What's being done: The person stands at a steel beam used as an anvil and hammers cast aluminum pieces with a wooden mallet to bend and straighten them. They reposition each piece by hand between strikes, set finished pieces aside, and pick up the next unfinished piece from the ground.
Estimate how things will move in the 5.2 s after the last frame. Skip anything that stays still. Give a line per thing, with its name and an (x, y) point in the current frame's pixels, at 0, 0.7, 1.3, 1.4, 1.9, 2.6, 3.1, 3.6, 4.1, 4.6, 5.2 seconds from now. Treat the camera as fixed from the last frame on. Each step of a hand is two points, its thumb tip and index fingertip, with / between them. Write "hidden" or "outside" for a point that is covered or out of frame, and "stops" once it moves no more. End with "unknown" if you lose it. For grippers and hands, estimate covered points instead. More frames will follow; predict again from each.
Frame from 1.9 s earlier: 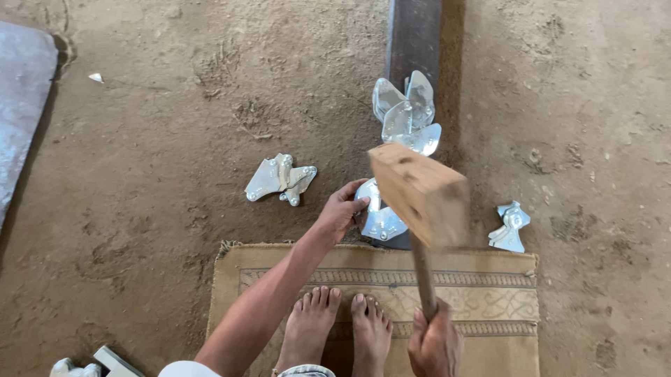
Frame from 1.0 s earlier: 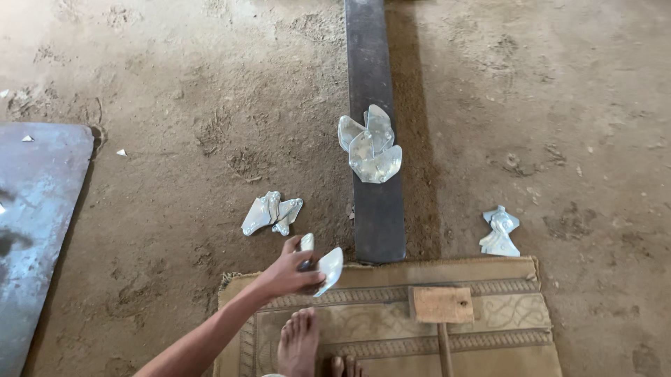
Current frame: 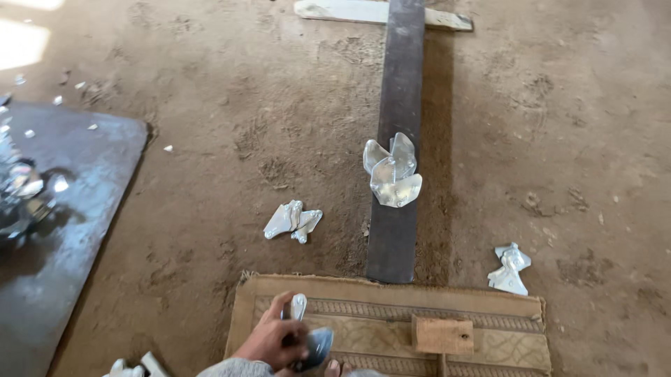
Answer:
wooden mallet: (443, 337) (434, 260) (413, 251) (406, 239) (441, 237) (433, 240) (416, 237) (414, 227) (390, 237) (422, 265) (432, 295)
notched aluminum piece: (310, 337) (365, 247) (363, 241) (364, 240) (367, 242) (364, 236) (359, 235) (359, 240) (354, 233) (355, 236) (292, 219)
left hand: (301, 352)/(304, 332) (366, 254)/(364, 245) (370, 245)/(367, 235) (369, 247)/(364, 236) (371, 248)/(369, 241) (368, 246)/(366, 240) (368, 242)/(367, 247) (367, 242)/(370, 245) (363, 242)/(370, 238) (363, 250)/(367, 252) (275, 217)/(288, 205)
right hand: (383, 352)/(391, 340) (436, 366)/(446, 359) (416, 338)/(429, 336) (418, 340)/(430, 338) (436, 352)/(447, 346) (438, 356)/(448, 353) (428, 342)/(439, 339) (423, 325)/(435, 325) (421, 336)/(427, 340) (424, 365)/(442, 357) outside/(445, 376)

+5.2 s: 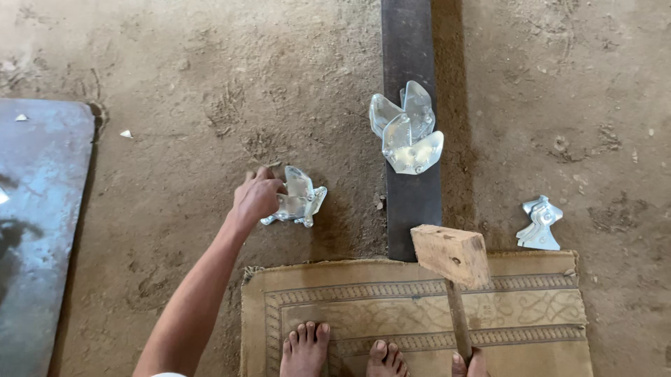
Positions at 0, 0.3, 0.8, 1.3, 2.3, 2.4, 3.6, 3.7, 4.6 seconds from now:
wooden mallet: (450, 258) (449, 261) (461, 255) (474, 223) (439, 201) (440, 197) (424, 194) (439, 192) (456, 224)
notched aluminum piece: (411, 150) (411, 150) (381, 190) (396, 232) (373, 221) (372, 214) (372, 206) (367, 205) (362, 204)
left hand: (270, 197)/(282, 182) (376, 137)/(356, 118) (361, 193)/(359, 180) (380, 219)/(383, 205) (381, 223)/(371, 212) (379, 220)/(371, 211) (376, 215)/(370, 220) (374, 208)/(372, 215) (369, 209)/(373, 204)
right hand: (456, 343)/(468, 336) (454, 345)/(465, 339) (458, 360)/(462, 354) (456, 311)/(467, 304) (453, 309)/(462, 308) (456, 315)/(466, 310) (448, 296)/(455, 300) (458, 301)/(465, 301) (450, 308)/(456, 306)

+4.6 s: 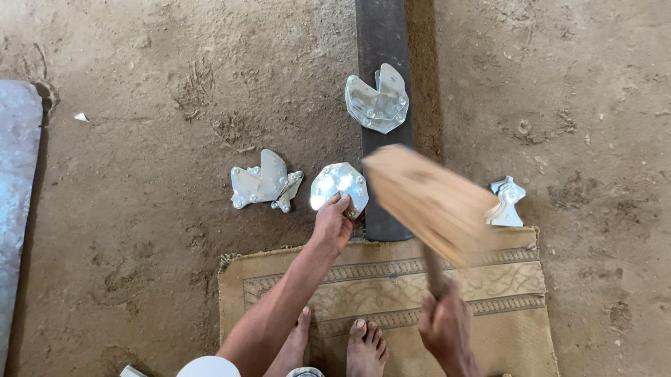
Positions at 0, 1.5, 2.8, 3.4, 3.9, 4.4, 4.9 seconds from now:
wooden mallet: (430, 205) (419, 217) (486, 214) (498, 216) (450, 184) (429, 175) (411, 169)
notched aluminum piece: (340, 188) (259, 184) stops
notched aluminum piece: (377, 103) (326, 84) (351, 195) (351, 195) (348, 189) (343, 190) (345, 194)
left hand: (346, 194)/(350, 189) (317, 87)/(312, 77) (356, 203)/(347, 191) (357, 201)/(350, 192) (355, 198)/(347, 194) (348, 194)/(348, 203) (350, 199)/(354, 202)
right hand: (425, 285)/(430, 283) (426, 313)/(436, 305) (445, 306)/(449, 302) (442, 296)/(445, 294) (446, 299)/(447, 295) (440, 291)/(446, 287) (434, 277)/(440, 277)

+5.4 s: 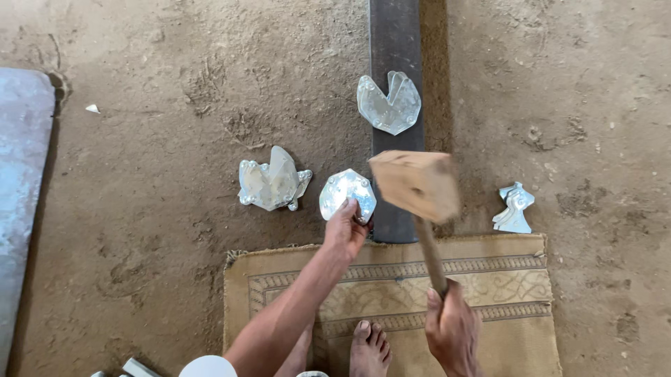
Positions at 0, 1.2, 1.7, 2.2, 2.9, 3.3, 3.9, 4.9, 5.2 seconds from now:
wooden mallet: (415, 188) (419, 224) (421, 220) (442, 215) (421, 187) (516, 213) (447, 199) (407, 181) (557, 204)
notched aluminum piece: (348, 195) (263, 186) stops
notched aluminum piece: (389, 106) (371, 110) (385, 108) (371, 209) (360, 209) (358, 197) (359, 195) (354, 190) (352, 193)
left hand: (350, 205)/(354, 200) (359, 109)/(353, 109) (363, 99)/(357, 76) (352, 195)/(354, 178) (354, 214)/(355, 194) (355, 199)/(352, 191) (361, 201)/(358, 193) (361, 195)/(353, 206) (361, 194)/(361, 204)
right hand: (430, 288)/(436, 289) (426, 317)/(438, 309) (425, 313)/(435, 307) (437, 320)/(441, 311) (435, 289)/(440, 290) (441, 291)/(448, 294) (438, 289)/(444, 288) (426, 283)/(432, 284) (474, 306)/(467, 303)

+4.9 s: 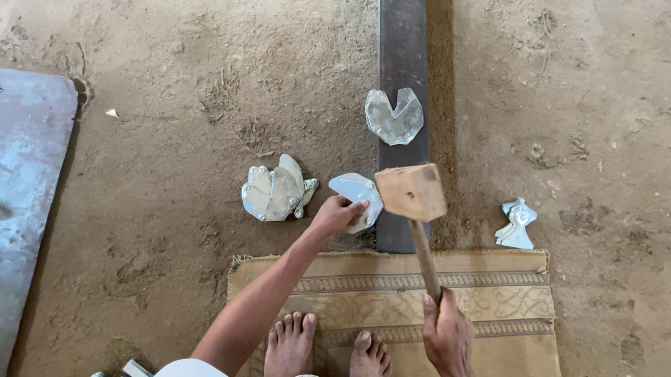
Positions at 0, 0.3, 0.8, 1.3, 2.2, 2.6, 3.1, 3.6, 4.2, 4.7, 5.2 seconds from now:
wooden mallet: (411, 194) (559, 219) (459, 202) (469, 227) (420, 231) (421, 235) (481, 215) (450, 209) (406, 200) (529, 234) (441, 190)
notched aluminum piece: (359, 200) (357, 204) (353, 195) (354, 208) (270, 195) stops
notched aluminum piece: (394, 119) (394, 119) (394, 119) (394, 119) (391, 121) (375, 127) (382, 224) (366, 220) (362, 208) (365, 207) (361, 196)
left hand: (365, 206)/(357, 216) (365, 205)/(365, 215) (357, 204)/(362, 200) (359, 212)/(359, 205) (368, 112)/(363, 117) (356, 120)/(353, 109) (363, 212)/(366, 203) (360, 226)/(361, 202) (365, 213)/(359, 203) (368, 210)/(366, 207) (363, 205)/(358, 201)
right hand: (428, 296)/(434, 297) (476, 319)/(469, 316) (444, 319)/(451, 312) (439, 311)/(444, 313) (427, 328)/(440, 316) (424, 331)/(435, 325) (450, 326)/(450, 323) (444, 310)/(452, 301) (431, 299)/(439, 303) (450, 303)/(454, 299) (451, 312)/(456, 306)

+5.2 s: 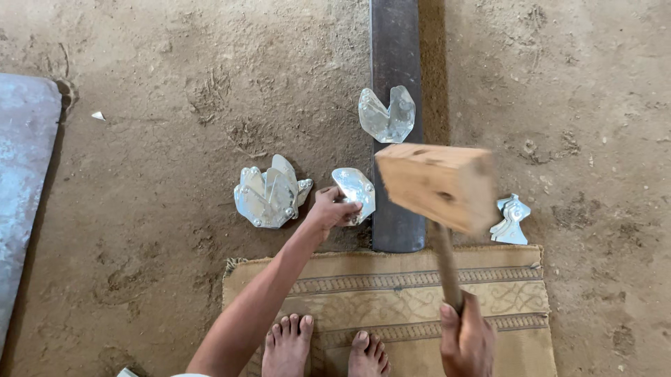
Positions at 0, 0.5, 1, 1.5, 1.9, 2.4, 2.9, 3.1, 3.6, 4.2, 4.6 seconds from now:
wooden mallet: (436, 188) (393, 189) (388, 187) (493, 238) (502, 256) (403, 216) (427, 223) (425, 224) (425, 231) (458, 242) (456, 214)
notched aluminum piece: (355, 195) (350, 201) (350, 204) (348, 199) (349, 204) (349, 211) (272, 197) (265, 195) stops
notched aluminum piece: (387, 117) (387, 117) (387, 117) (387, 117) (387, 117) (387, 117) (387, 117) (387, 117) (384, 104) (377, 173) (384, 226)
left hand: (358, 204)/(353, 200) (359, 207)/(353, 212) (360, 208)/(358, 216) (355, 204)/(358, 204) (354, 210)/(355, 204) (354, 214)/(357, 211) (255, 197)/(264, 190) (295, 149)/(295, 141) (366, 101)/(350, 90) (347, 167)/(338, 134) (363, 213)/(361, 187)
right hand: (448, 309)/(453, 303) (424, 296)/(432, 290) (424, 286)/(436, 288) (437, 302)/(444, 300) (447, 313)/(450, 309) (425, 317)/(435, 312) (430, 321)/(441, 314) (429, 320)/(438, 313) (424, 324)/(434, 319) (423, 330)/(422, 330) (430, 321)/(422, 321)

